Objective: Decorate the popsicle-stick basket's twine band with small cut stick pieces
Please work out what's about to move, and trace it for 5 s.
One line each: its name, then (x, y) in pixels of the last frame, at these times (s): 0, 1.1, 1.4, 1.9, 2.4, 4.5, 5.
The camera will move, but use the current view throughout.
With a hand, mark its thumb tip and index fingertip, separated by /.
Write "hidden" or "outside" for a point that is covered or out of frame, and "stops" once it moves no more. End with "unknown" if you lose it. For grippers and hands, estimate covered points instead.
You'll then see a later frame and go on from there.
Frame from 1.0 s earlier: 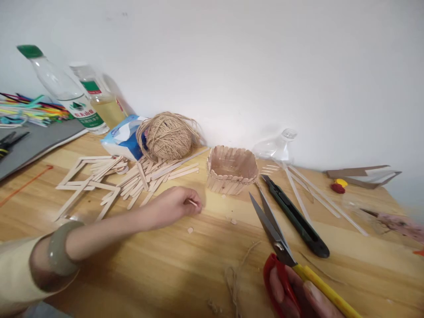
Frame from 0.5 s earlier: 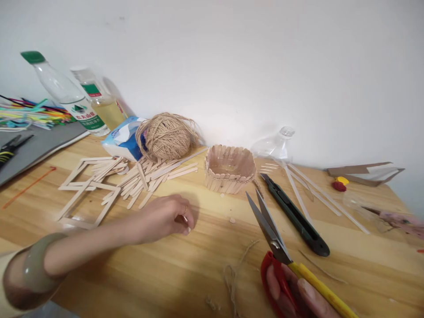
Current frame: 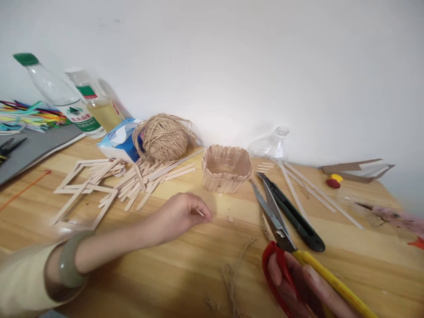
red and yellow handled scissors: hidden (287, 225) (289, 225) (287, 222) (285, 220) (270, 223) (268, 222)
short cut popsicle stick piece: (200, 212) (226, 206) (220, 204) (214, 212) (187, 170) (254, 209) (255, 210)
left hand: (205, 217)/(209, 223) (220, 206)/(240, 203) (215, 206)/(233, 202) (208, 210)/(225, 208) (194, 172)/(193, 184) (269, 202)/(256, 208) (269, 202)/(255, 210)

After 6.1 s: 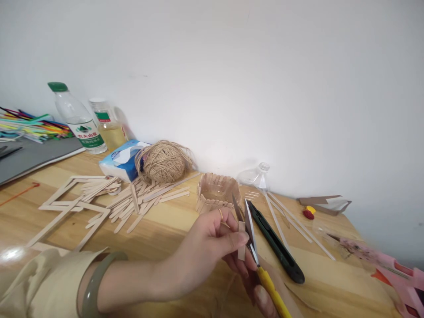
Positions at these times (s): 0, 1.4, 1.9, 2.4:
short cut popsicle stick piece: (242, 240) (241, 225) stops
left hand: (255, 233)/(240, 241) (244, 231)/(235, 239) stops
right hand: (239, 278)/(227, 265) (250, 291)/(238, 268) (249, 282)/(241, 273) (266, 282)/(238, 267)

